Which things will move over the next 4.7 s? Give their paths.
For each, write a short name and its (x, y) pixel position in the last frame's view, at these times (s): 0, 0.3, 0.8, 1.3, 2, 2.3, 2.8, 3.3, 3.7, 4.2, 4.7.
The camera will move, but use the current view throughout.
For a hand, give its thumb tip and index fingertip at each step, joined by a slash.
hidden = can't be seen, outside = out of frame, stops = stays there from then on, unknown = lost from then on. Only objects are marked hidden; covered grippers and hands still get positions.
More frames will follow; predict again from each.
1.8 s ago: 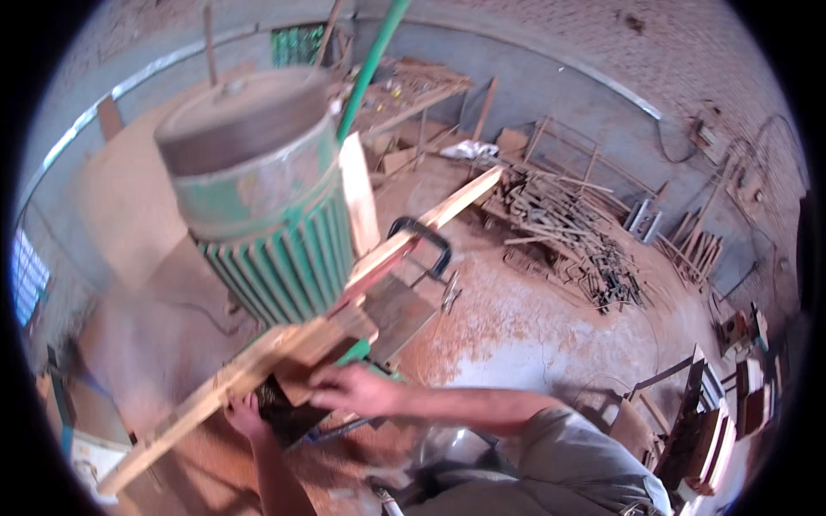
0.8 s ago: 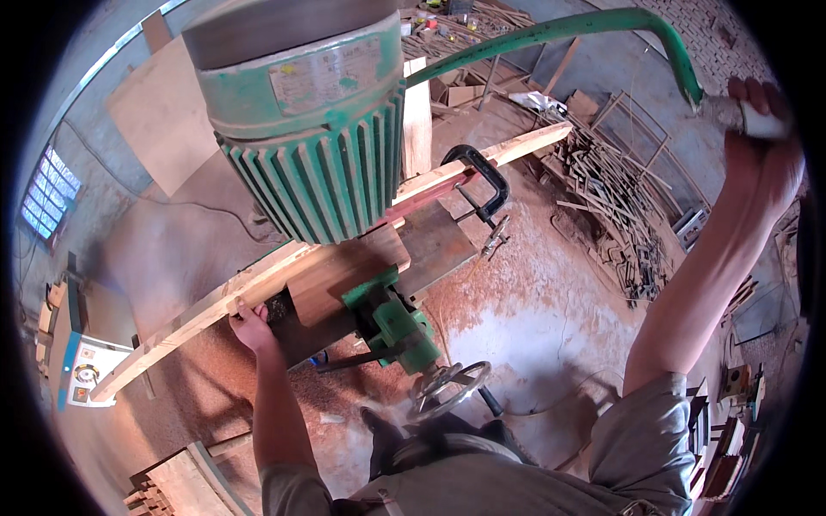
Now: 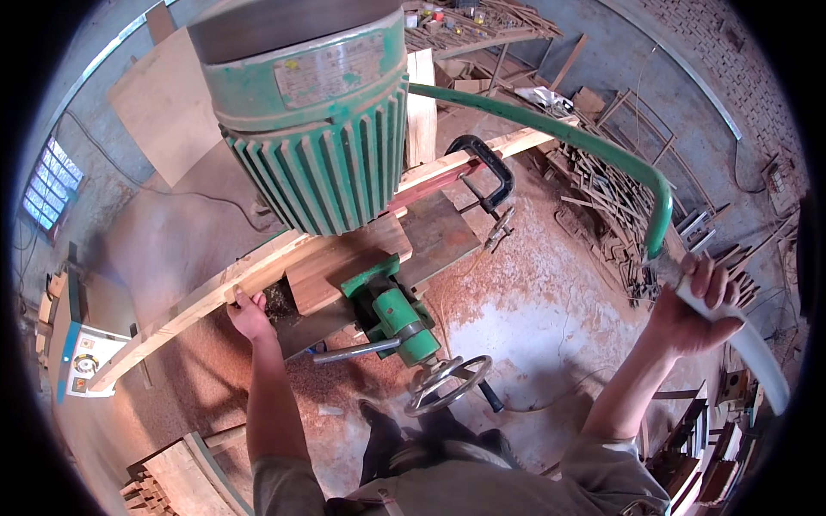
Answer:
short pale wooden slat: (284, 262) (284, 264) (284, 261) (282, 267) (256, 282) (178, 333) (270, 333) (264, 271) (275, 265) (291, 261) (292, 262)
green feed lever with white grip: (645, 174) (616, 225) (653, 146) outside outside outside outside outside outside outside hidden
left hand: (237, 287)/(239, 290) (236, 289)/(237, 291) (237, 288)/(237, 289) (240, 291)/(239, 292) (199, 314)/(202, 313) (155, 333)/(152, 327) (217, 390)/(232, 383) (196, 315)/(203, 307) (212, 299)/(216, 295) (232, 290)/(236, 291) (235, 290)/(241, 290)
right hand: (740, 328)/(727, 303) (681, 355)/(670, 333) (752, 287)/(739, 251) (376, 231)/(359, 201) (510, 261)/(503, 260) (289, 357)/(281, 316) (265, 332)/(255, 320) (353, 350)/(347, 329) (475, 344)/(461, 333) (499, 313)/(489, 307) (326, 345)/(340, 335)

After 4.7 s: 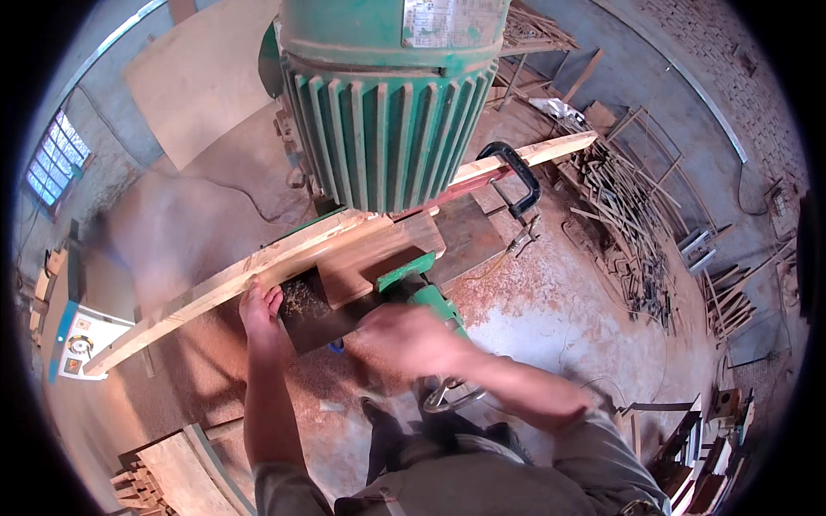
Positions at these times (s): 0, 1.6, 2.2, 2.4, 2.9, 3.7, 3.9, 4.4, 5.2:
short pale wooden slat: (316, 253) (309, 256) (307, 256) (308, 255) (307, 257) (315, 252) (313, 256) (314, 258) (311, 339)
green feed lever with white grip: hidden (696, 60) (693, 154) (680, 192) (637, 250) outside outside outside hidden
left hand: (255, 278)/(259, 278) (253, 285)/(254, 278) (253, 285)/(252, 279) (253, 285)/(252, 279) (252, 284)/(251, 279) (256, 281)/(259, 278) (254, 285)/(257, 283) (250, 280)/(258, 284) (221, 371)/(229, 361)

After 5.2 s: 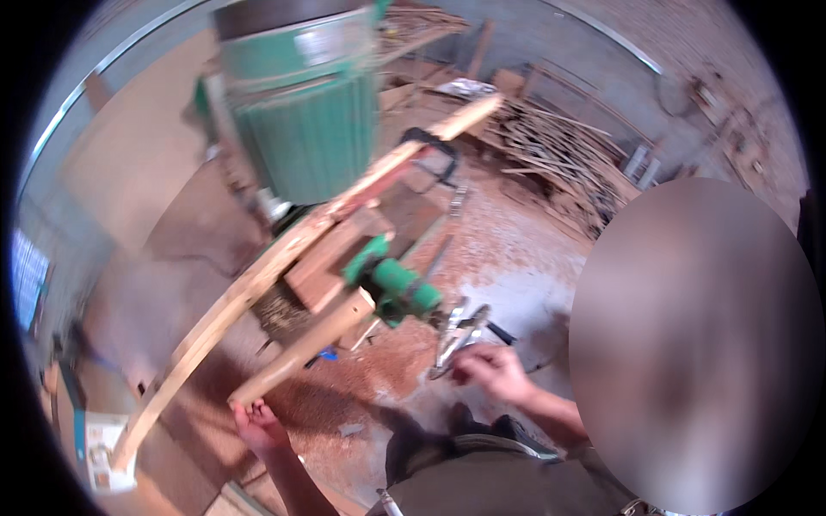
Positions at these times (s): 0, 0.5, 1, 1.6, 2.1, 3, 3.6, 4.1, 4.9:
short pale wooden slat: (303, 350) (580, 358) (674, 450) (670, 468) hidden hidden hidden hidden hidden
left hand: (233, 406)/(237, 395) (512, 422)/(515, 402) (566, 413)/(561, 403) (496, 416)/(491, 405) outside/(426, 512) outside outside outside outside
right hand: (467, 362)/(457, 362) (584, 373)/(576, 364) (660, 470)/(662, 473) (661, 472)/(667, 472) (558, 451)/(557, 446) (426, 485)/(430, 484) (446, 490)/(449, 485) outside outside

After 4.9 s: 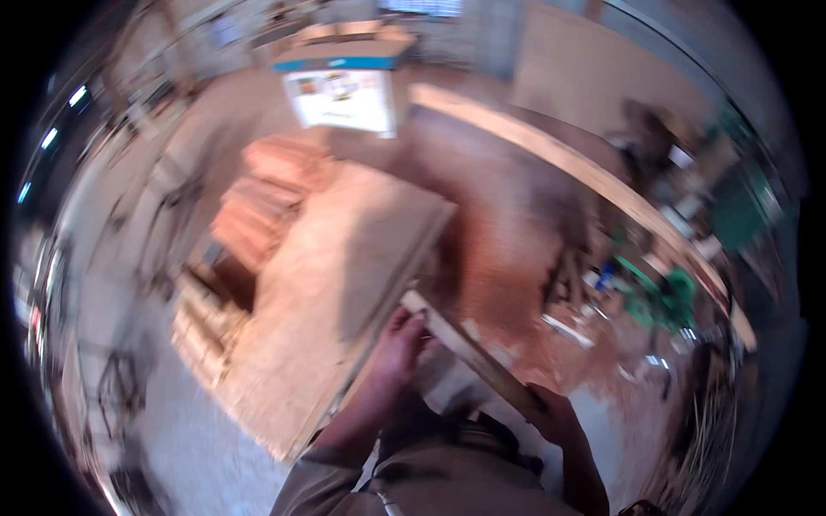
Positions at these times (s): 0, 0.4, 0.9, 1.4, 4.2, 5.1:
short pale wooden slat: (471, 353) (600, 317) (626, 211) (630, 223) stops
green feed lever with white grip: hidden (783, 210) (783, 210) (783, 210) hidden (777, 328)
left hand: (419, 313)/(424, 306) (526, 255)/(530, 253) (581, 176)/(582, 181) (597, 190)/(595, 193) (606, 205)/(602, 205) (607, 204)/(603, 206)
right hand: (523, 409)/(526, 386) (637, 364)/(638, 355) (689, 366)/(682, 366) (685, 376)/(680, 375) unknown

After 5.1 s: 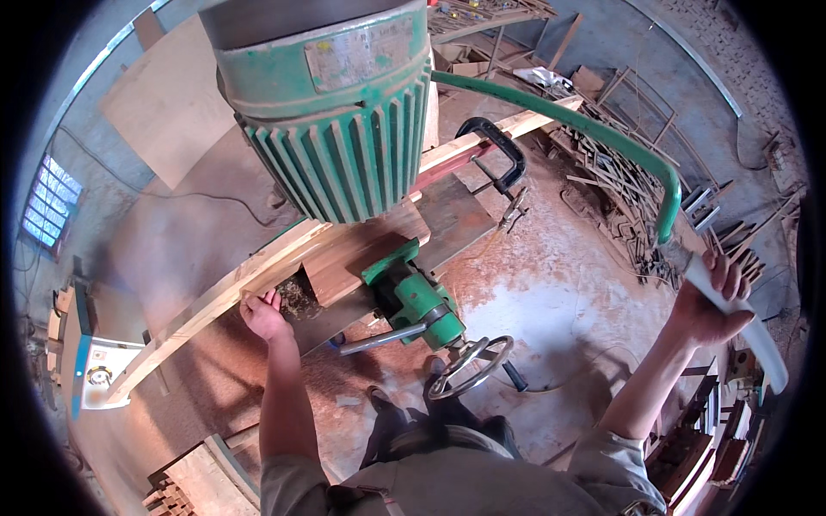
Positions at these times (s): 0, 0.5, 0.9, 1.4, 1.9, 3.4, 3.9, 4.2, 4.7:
short pale wooden slat: (294, 258) (295, 257) (301, 253) (303, 253) (297, 261) (288, 257) (304, 252) (310, 250) (312, 249)
green feed lever with white grip: (659, 168) (614, 234) outside outside stops
metal vise locking lever: (379, 339) (379, 339) (379, 339) (371, 345) (471, 283) (471, 283) (471, 283) (476, 282) (364, 343)
left hand: (247, 293)/(250, 290) (246, 291)/(250, 288) (252, 285)/(254, 286) (256, 285)/(256, 285) (238, 299)/(241, 298) (225, 302)/(230, 295) (244, 289)/(248, 286) (252, 285)/(255, 283) (257, 285)/(258, 279)
right hand: (750, 323)/(738, 299) (668, 347)/(663, 326) unknown

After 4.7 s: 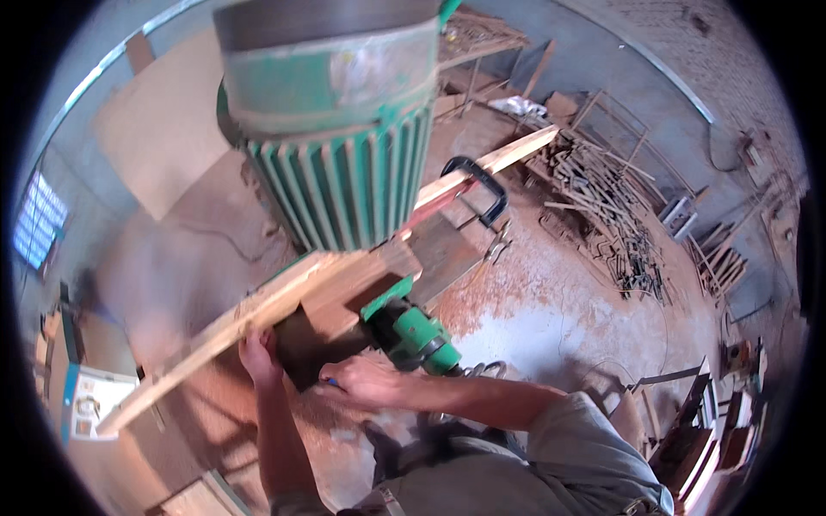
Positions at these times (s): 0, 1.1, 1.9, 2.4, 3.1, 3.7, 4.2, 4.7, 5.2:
short pale wooden slat: (303, 289) (295, 295) (292, 295) (291, 295) (292, 295) (289, 298) (300, 291) (233, 324) (415, 379)
green feed lever with white grip: (448, 10) hidden (645, 128) (626, 202) (598, 247) outside stops
metal vise locking lever: (361, 377) (375, 377) (375, 377) (375, 377) (375, 377) (375, 377) (468, 309) (467, 307) hidden
left hand: (252, 326)/(252, 320) (246, 328)/(250, 329) (246, 329)/(248, 329) (246, 329)/(248, 330) (245, 327)/(247, 327) (240, 330)/(249, 332) (245, 325)/(252, 327) (199, 377)/(208, 375) (319, 443)/(324, 424)

